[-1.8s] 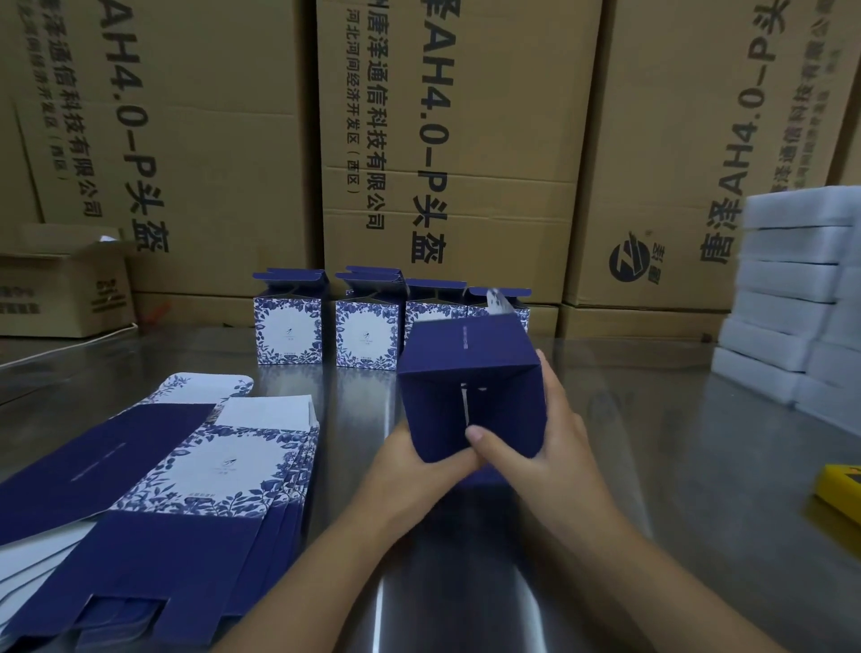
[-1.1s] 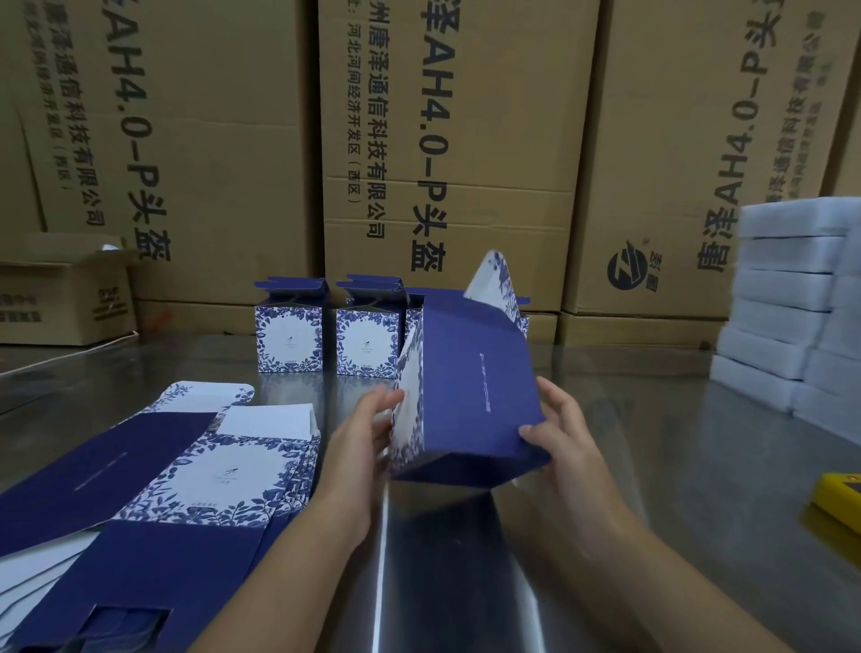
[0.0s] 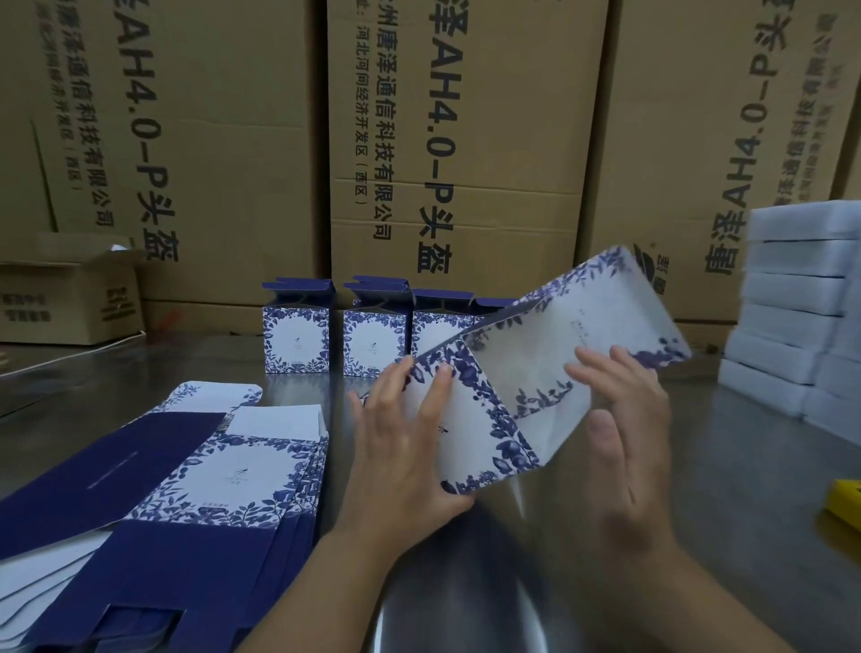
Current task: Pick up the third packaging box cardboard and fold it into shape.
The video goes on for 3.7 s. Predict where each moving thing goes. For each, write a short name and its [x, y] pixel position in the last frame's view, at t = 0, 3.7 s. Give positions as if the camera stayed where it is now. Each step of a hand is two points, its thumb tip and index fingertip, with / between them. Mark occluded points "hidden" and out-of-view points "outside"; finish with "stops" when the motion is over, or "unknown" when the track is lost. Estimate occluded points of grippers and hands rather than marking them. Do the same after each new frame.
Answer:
navy and white floral packaging box: [482, 397] [486, 424]
left hand: [486, 485]/[440, 357] [392, 395]/[454, 405]
right hand: [602, 403]/[567, 364] [542, 425]/[533, 416]

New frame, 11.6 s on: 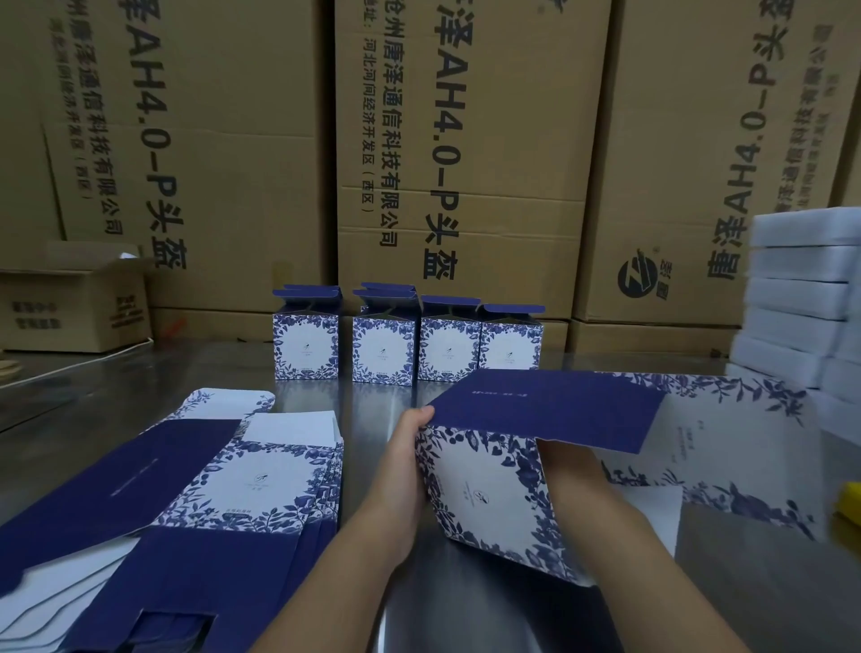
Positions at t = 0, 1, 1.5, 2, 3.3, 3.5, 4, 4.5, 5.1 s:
navy and white floral packaging box: [538, 455] [539, 471] [541, 458] [511, 442] [436, 383] [443, 384] [423, 390] [445, 417] [454, 421]
left hand: [437, 409]/[473, 423] [461, 404]/[481, 419] [446, 400]/[485, 414] [416, 402]/[456, 412] [373, 420]/[393, 411] [372, 406]/[374, 379] [389, 400]/[406, 404] [397, 407]/[430, 412] [392, 404]/[397, 357]

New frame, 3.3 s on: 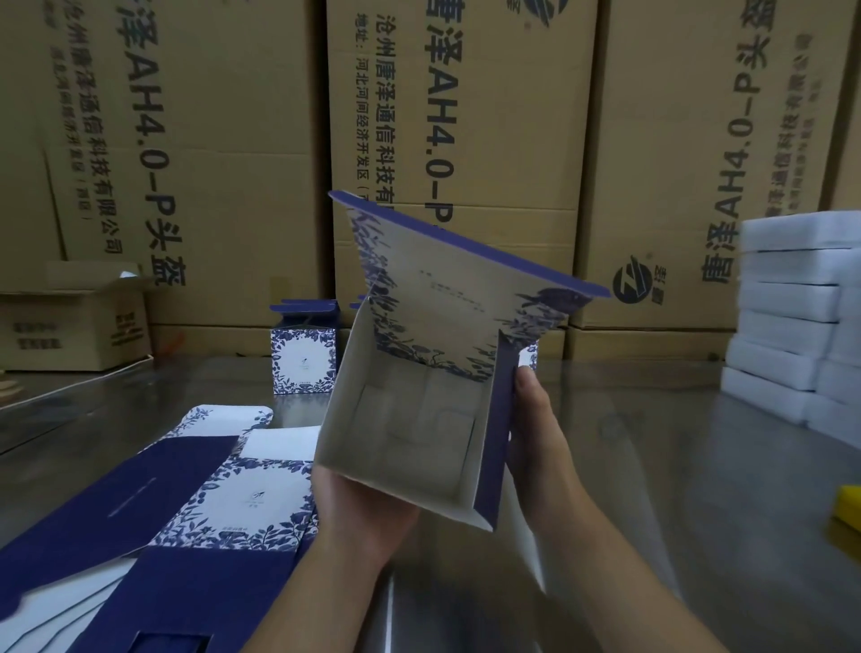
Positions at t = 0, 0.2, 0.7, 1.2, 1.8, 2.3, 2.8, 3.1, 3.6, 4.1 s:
navy and white floral packaging box: [428, 397] [435, 398] [416, 403] [439, 430] stops
left hand: [368, 434]/[387, 425] [367, 420]/[368, 394] [384, 414]/[401, 417] [391, 421]/[425, 425] [385, 419]/[388, 373] [399, 428]/[424, 406] [414, 424]/[421, 402] [412, 420]/[421, 403] [412, 420]/[421, 405] [415, 420]/[418, 415]
right hand: [504, 373]/[463, 354] [509, 367]/[485, 356] [465, 406]/[476, 404] [459, 421]/[510, 373] [484, 424]/[469, 391] [473, 434]/[459, 401] [453, 450]/[455, 406] [450, 453]/[450, 406] [439, 458]/[427, 407] [441, 447]/[425, 416]

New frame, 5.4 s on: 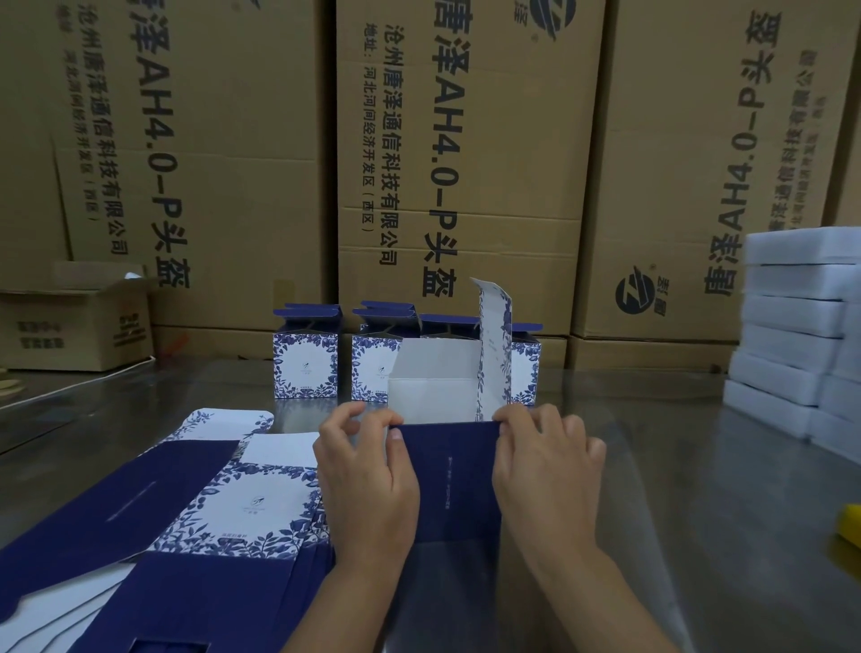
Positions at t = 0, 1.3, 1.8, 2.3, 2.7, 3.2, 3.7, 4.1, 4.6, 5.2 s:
navy and white floral packaging box: [447, 442] [448, 443] [449, 443] [449, 442] [448, 443] [447, 442] [454, 444] [454, 456] [469, 461] [475, 456]
left hand: [392, 428]/[401, 419] [417, 430]/[424, 425] [423, 428]/[426, 424] [436, 435]/[441, 428] [414, 433]/[417, 419] [393, 433]/[399, 418] [416, 429]/[430, 421] [376, 414]/[364, 385] [402, 416]/[423, 395] [421, 441]/[452, 407]
right hand: [514, 435]/[505, 425] [477, 425]/[468, 425] [476, 428]/[463, 428] [453, 434]/[447, 433] [464, 430]/[458, 424] [501, 428]/[494, 427] [506, 416]/[495, 422] [528, 401]/[514, 431] [544, 383]/[498, 401] [538, 398]/[519, 421]

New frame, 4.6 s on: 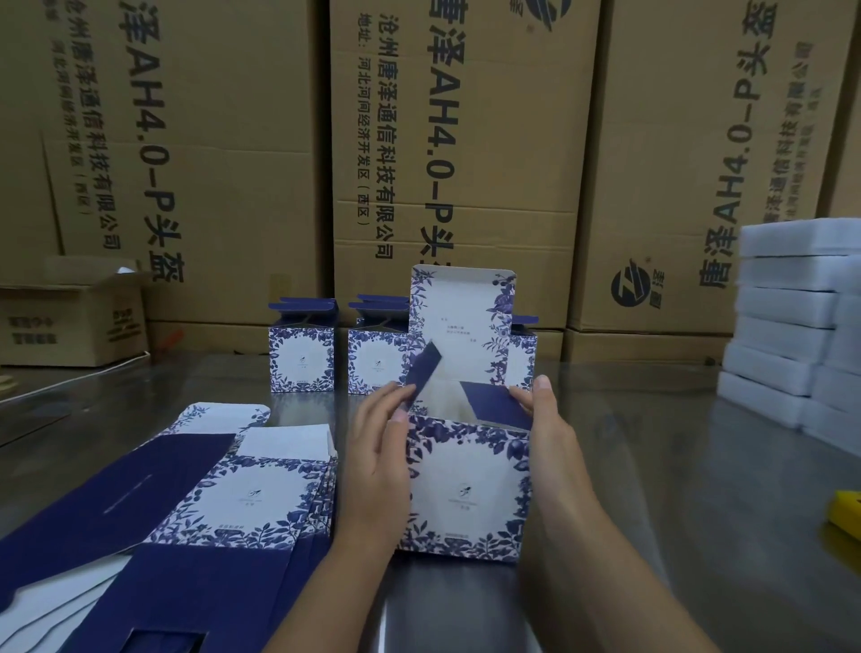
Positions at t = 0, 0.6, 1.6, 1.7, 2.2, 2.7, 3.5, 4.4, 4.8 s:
navy and white floral packaging box: [465, 451] [471, 446] [457, 441] [454, 441] [445, 444] [455, 440] [455, 438] [451, 436] [446, 437]
left hand: [398, 407]/[419, 386] [418, 432]/[448, 398] [442, 435]/[455, 400] [443, 436]/[455, 399] [382, 418]/[395, 390] [421, 422]/[424, 414] [426, 433]/[431, 428] [404, 425]/[410, 421] [390, 419]/[394, 412]
right hand: [540, 374]/[494, 392] [534, 388]/[515, 411] [462, 424]/[461, 422] [457, 423]/[460, 420] [464, 419]/[463, 424] [478, 424]/[472, 413] [465, 436]/[453, 431] [460, 431]/[462, 431] [455, 430]/[462, 427]

